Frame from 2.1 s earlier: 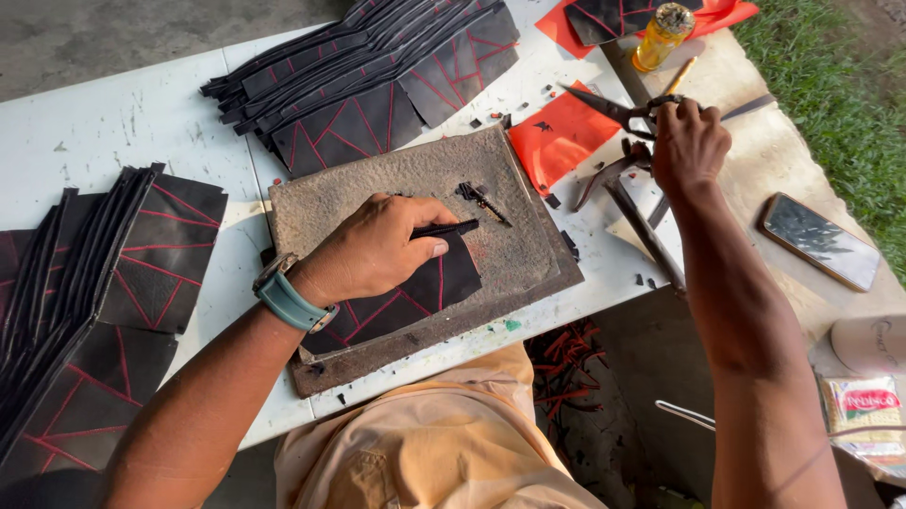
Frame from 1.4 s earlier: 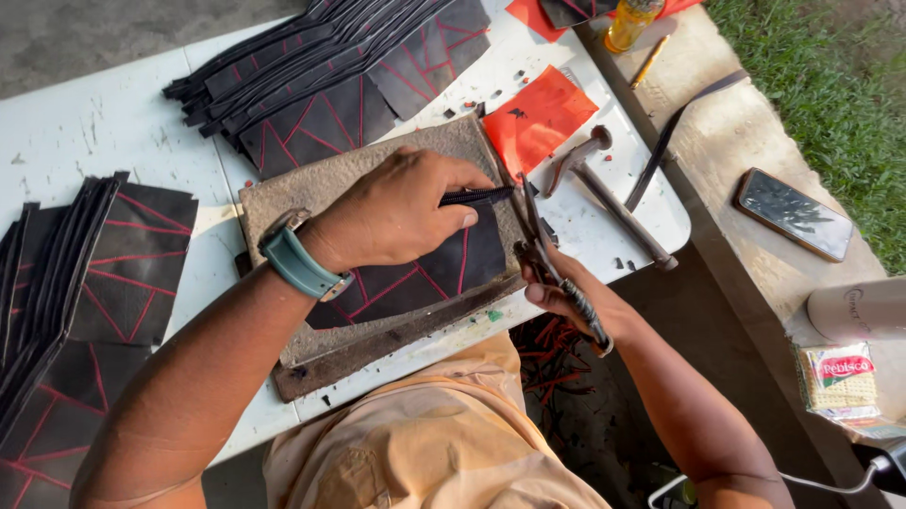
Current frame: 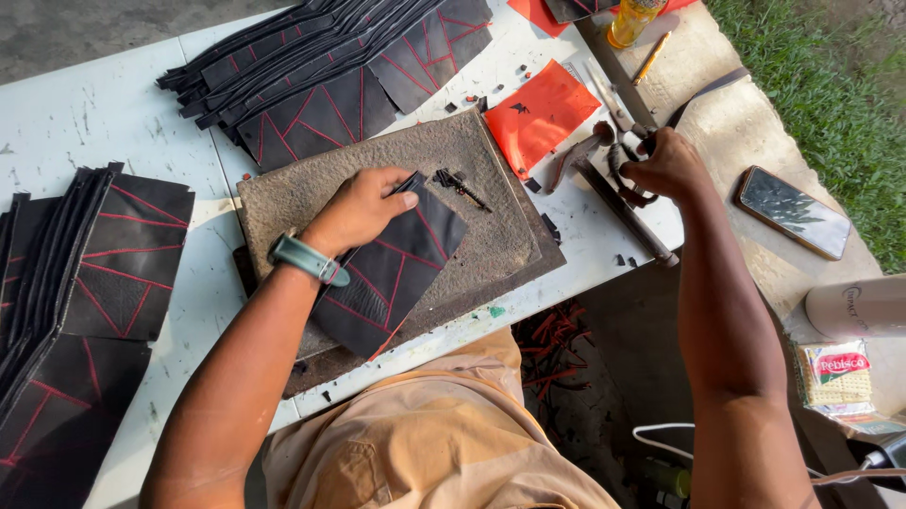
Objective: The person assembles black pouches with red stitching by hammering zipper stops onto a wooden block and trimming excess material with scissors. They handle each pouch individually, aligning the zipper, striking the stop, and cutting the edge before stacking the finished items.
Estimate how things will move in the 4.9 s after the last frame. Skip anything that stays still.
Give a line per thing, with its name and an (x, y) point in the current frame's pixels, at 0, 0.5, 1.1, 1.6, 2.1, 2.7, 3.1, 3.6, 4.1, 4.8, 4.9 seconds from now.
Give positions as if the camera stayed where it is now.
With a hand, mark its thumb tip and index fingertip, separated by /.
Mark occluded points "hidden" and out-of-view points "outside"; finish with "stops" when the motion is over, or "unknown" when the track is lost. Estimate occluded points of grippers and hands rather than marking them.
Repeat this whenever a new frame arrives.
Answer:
black pouch panel with red stitching: (389, 269) (386, 262) (180, 205) (239, 173) (331, 168) (349, 188) (347, 195) (343, 190) (379, 170) stops
large metal scissors: (623, 130) (607, 107) (502, 91) (534, 88) (484, 192) (448, 268) (447, 269) (450, 265) (458, 296) (451, 284) (452, 282)
left hand: (421, 196)/(418, 172) (345, 305)/(317, 280) (187, 274)/(179, 227) (280, 257)/(254, 193) (374, 242)/(377, 225) (351, 223)/(363, 176) (357, 226)/(371, 195) (358, 223)/(372, 196) (342, 218)/(295, 194) (360, 226)/(363, 169) (359, 228)/(365, 170)
right hand: (626, 164)/(645, 149) (617, 133)/(628, 116) (538, 107)/(545, 91) (539, 128)/(560, 128) (441, 237)/(453, 235) (411, 300)/(396, 268) (412, 299)/(406, 256) (422, 297)/(421, 282) (454, 333)/(443, 310) (451, 326)/(445, 303) (451, 325)/(452, 304)

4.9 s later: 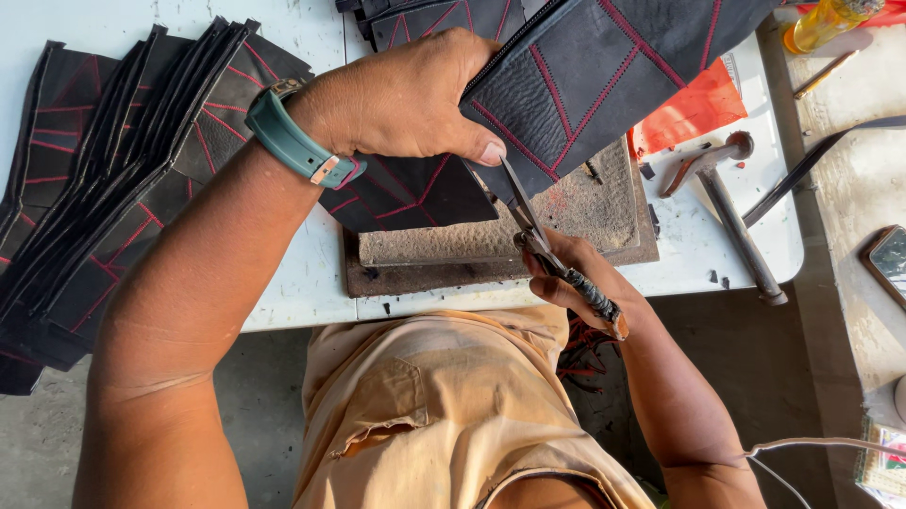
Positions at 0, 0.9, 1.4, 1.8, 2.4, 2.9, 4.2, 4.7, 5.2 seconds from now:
black pouch panel with red stitching: (545, 113) (559, 113) (559, 122) (488, 70) (508, 103) (496, 113) (472, 178) (457, 154) (508, 209)
large metal scissors: (545, 249) (551, 241) (552, 247) (562, 229) (550, 230) (546, 230) (610, 177) (575, 222) (711, 118)
left hand: (498, 162)/(522, 104) (504, 165)/(551, 103) (502, 177)/(542, 129) (482, 105)/(502, 70) (508, 151)/(522, 116) (505, 165)/(512, 141) (507, 218)/(500, 175) (483, 197)/(481, 161) (450, 225)/(476, 179)
right hand: (533, 291)/(537, 271) (533, 289)/(534, 272) (536, 289)/(548, 276) (533, 271)/(528, 244) (524, 276)/(508, 203) (511, 256)/(506, 220) (518, 257)/(496, 207) (542, 270)/(524, 213) (619, 192)/(597, 141)

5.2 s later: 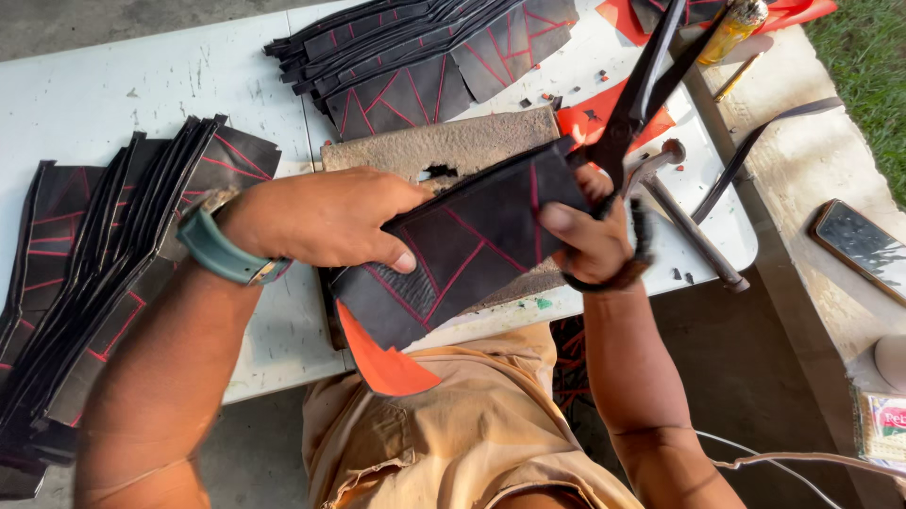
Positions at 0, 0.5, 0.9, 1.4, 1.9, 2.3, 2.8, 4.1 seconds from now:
black pouch panel with red stitching: (460, 243) (434, 201) (388, 149) (401, 152) (393, 143) (392, 140) (369, 155) (450, 174)
large metal scissors: (616, 141) (587, 152) (524, 255) (517, 257) (515, 257) (514, 256) (498, 255) (528, 258)
left hand: (409, 265)/(427, 221) (487, 254)/(492, 231) (437, 180)/(443, 164) (461, 185)/(459, 180) (463, 187)/(454, 172) (464, 191)/(454, 182) (462, 183)/(466, 175) (485, 131)/(450, 54)
right hand: (552, 214)/(530, 173) (505, 186)/(504, 157) (502, 290)/(501, 275) (500, 294)/(500, 267) (500, 291)/(518, 280) (502, 294)/(515, 280) (469, 279)/(468, 261) (491, 290)/(495, 278)

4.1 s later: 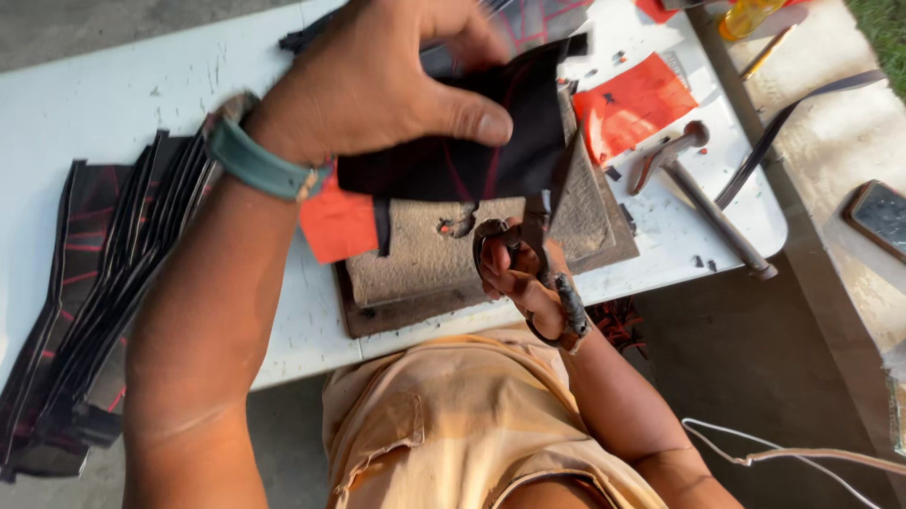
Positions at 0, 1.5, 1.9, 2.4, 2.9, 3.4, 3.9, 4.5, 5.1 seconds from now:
black pouch panel with red stitching: (460, 156) (502, 208) (493, 176) (424, 219) (425, 222) (425, 222) (432, 226) (414, 234) (429, 221)
large metal scissors: (541, 243) (626, 146) (646, 122) (674, 87) (631, 101) stops
metal hammer: (704, 202) (704, 202) (704, 202) (704, 202) (683, 151) (691, 132) (649, 144) (728, 74) (628, 158)
small dark metal punch: (553, 173) (553, 173) (553, 173) (553, 173) (554, 167) (394, 135) (276, 246) hidden hidden
left hand: (496, 112)/(460, 33) (435, 215)/(465, 239) (469, 209)/(471, 213) (408, 242)/(405, 231) (510, 167)/(540, 160) (395, 147)/(405, 126) (319, 266)/(302, 242) (286, 280)/(281, 255) (307, 273)/(298, 249)
right hand: (503, 277)/(508, 264) (568, 178)/(559, 143) (611, 159)/(625, 141) (689, 127)/(690, 94) (666, 198)/(693, 167) (698, 184)/(692, 179) (667, 192)/(688, 169) (779, 137)/(787, 130) (648, 202)/(648, 204)

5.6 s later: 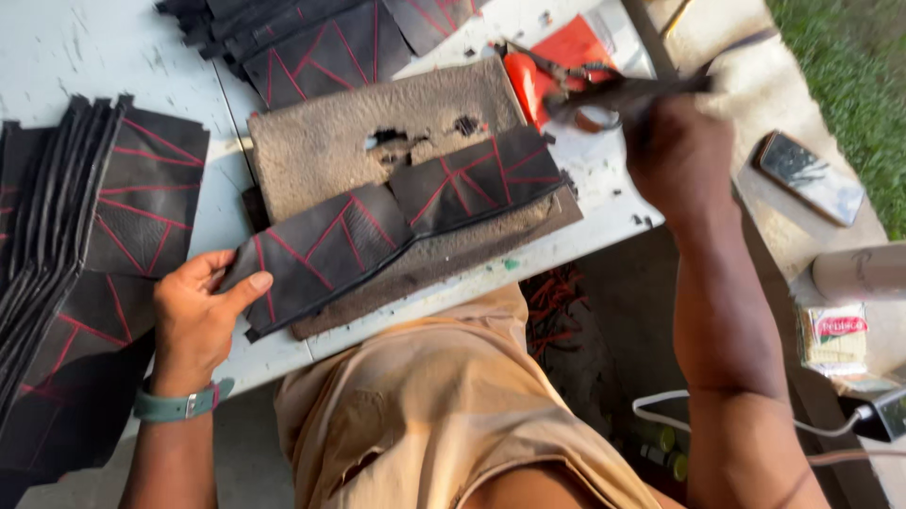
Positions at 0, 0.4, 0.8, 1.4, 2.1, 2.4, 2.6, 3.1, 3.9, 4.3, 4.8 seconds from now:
black pouch panel with red stitching: (399, 216) (424, 205) (447, 199) (476, 196) (470, 202) (478, 195) (468, 200) (483, 195) (475, 199) (486, 196) (489, 194)
metal hammer: hidden hidden (607, 176) hidden hidden (505, 212) (458, 216) (423, 204) (376, 221) (362, 254) (353, 275)
small dark metal punch: hidden hidden hidden (323, 233) (335, 225) (338, 224) (339, 217) (337, 214) (343, 216) stops
left hand: (265, 283)/(251, 257) (295, 267)/(277, 241) (325, 248)/(297, 227) (359, 233)/(334, 215) (361, 233)/(342, 213) (367, 231)/(346, 212) (368, 234)/(348, 214) (369, 232)/(348, 211) (375, 235)/(351, 210) stops
right hand: (610, 133)/(618, 135) (595, 139)/(600, 141) (582, 168)/(583, 171) (581, 161)/(590, 163) (567, 161)/(579, 163) (556, 183)/(561, 184) (536, 172)/(548, 181) (514, 183)/(516, 179) (481, 196)/(474, 186) (465, 211)/(469, 206) (432, 224)/(425, 216)

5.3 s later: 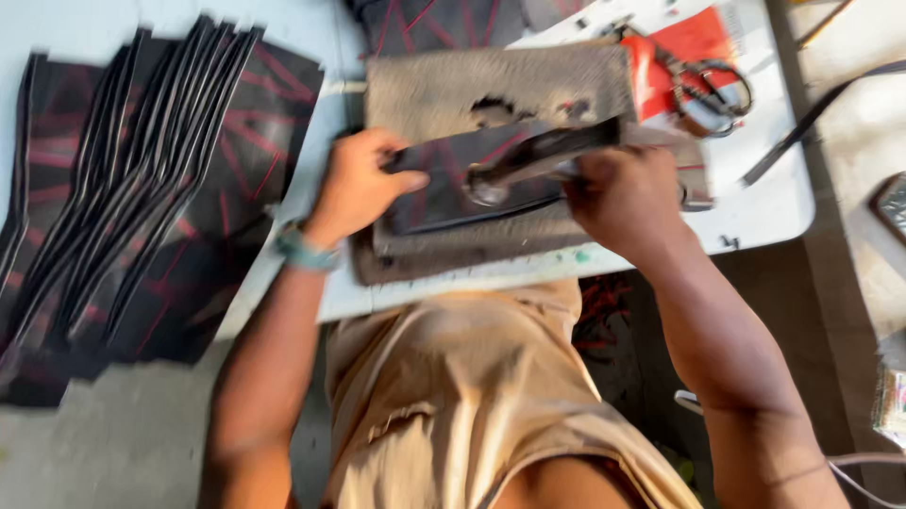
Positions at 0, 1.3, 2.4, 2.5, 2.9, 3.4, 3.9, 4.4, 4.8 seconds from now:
black pouch panel with red stitching: (545, 173) (458, 161) (458, 161) (458, 161) (458, 161) (458, 161) (458, 161) (540, 156) (534, 151)
metal hammer: (580, 163) (731, 194) outside outside outside outside (845, 79) outside (815, 117)
small dark metal punch: hidden (630, 120) (630, 147) (639, 149) (630, 145) (619, 141) (626, 144) (673, 72) (529, 140)
left hand: (423, 186)/(407, 158) (640, 147)/(632, 137) (630, 169)/(623, 158) (634, 169)/(635, 147) (630, 167)/(622, 154) (621, 164)/(614, 151) (631, 163)/(624, 153) (696, 87)/(674, 99) (550, 157)/(543, 161)
right hand: (570, 190)/(591, 190) (703, 181)/(707, 173) outside outside (891, 120)/(904, 118) (905, 119)/outside (824, 99)/(850, 70) (878, 143)/outside (778, 136)/(806, 112)

